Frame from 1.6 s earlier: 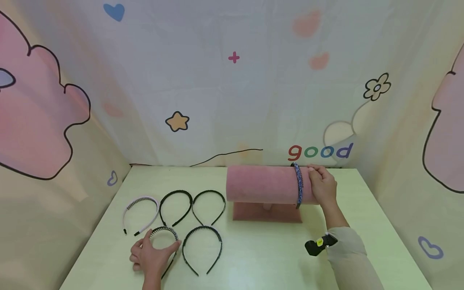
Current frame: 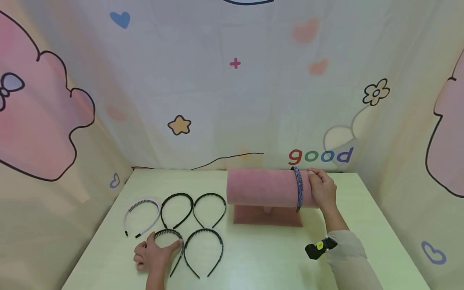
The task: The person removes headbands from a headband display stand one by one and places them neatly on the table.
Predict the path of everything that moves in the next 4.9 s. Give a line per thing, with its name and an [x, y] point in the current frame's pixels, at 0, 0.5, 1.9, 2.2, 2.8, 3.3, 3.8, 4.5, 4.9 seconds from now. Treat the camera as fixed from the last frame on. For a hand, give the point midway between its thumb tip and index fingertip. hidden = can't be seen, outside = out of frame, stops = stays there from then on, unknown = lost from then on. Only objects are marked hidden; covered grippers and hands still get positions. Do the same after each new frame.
left hand: [174, 231] [174, 226] [208, 200] [218, 195] [238, 187] [254, 183] [269, 180] [286, 174] [292, 174]

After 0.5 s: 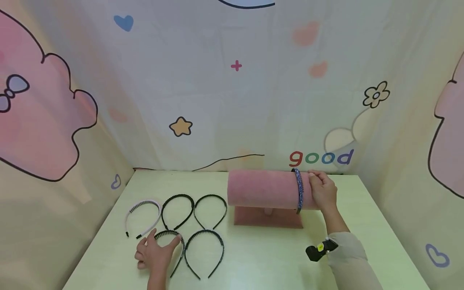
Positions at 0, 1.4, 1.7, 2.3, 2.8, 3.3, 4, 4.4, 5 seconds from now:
left hand: [174, 227] [209, 201] [218, 196] [238, 188] [255, 184] [270, 181] [287, 176] [293, 175] [298, 175]

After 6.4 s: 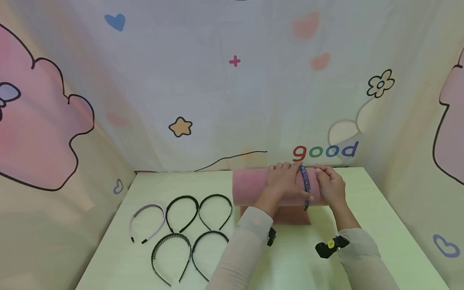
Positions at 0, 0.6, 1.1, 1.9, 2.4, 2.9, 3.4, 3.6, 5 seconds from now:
blue rhinestone headband: [307, 185] [304, 187] [300, 186] [301, 185] [293, 185] [288, 185] [285, 185] [283, 184] hidden
left hand: [303, 176] [303, 179] [299, 181] [301, 178] [295, 180] [290, 179] [287, 180] [285, 180] unknown

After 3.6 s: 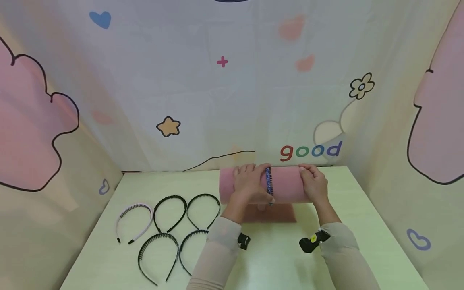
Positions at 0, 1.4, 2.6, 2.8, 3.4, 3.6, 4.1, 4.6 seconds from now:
blue rhinestone headband: [270, 183] hidden [250, 185] [249, 184] [245, 185] [244, 185] [241, 185] [238, 185]

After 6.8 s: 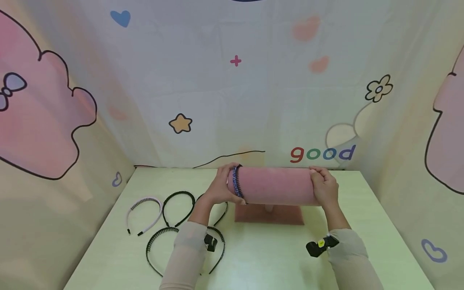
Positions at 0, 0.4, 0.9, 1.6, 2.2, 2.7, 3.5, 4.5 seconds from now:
blue rhinestone headband: [236, 184] [235, 183] [235, 183] [230, 182] [229, 182] [228, 184] [222, 189] [219, 199]
left hand: [243, 180] [243, 180] [243, 181] [239, 178] [237, 177] [236, 179] [231, 184] [224, 193]

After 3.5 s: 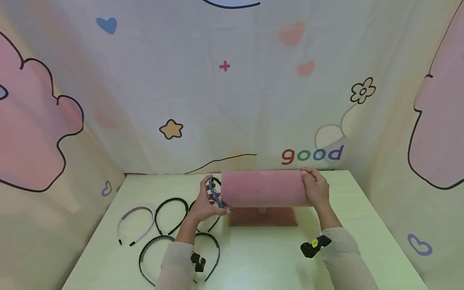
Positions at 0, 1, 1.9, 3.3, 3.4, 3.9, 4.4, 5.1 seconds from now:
blue rhinestone headband: [215, 193] [212, 204] [203, 218] [184, 228] [183, 229] [171, 233] [156, 238] [139, 245]
left hand: [224, 188] [217, 197] [209, 210] [191, 217] [190, 218] [179, 222] [166, 226] [149, 233]

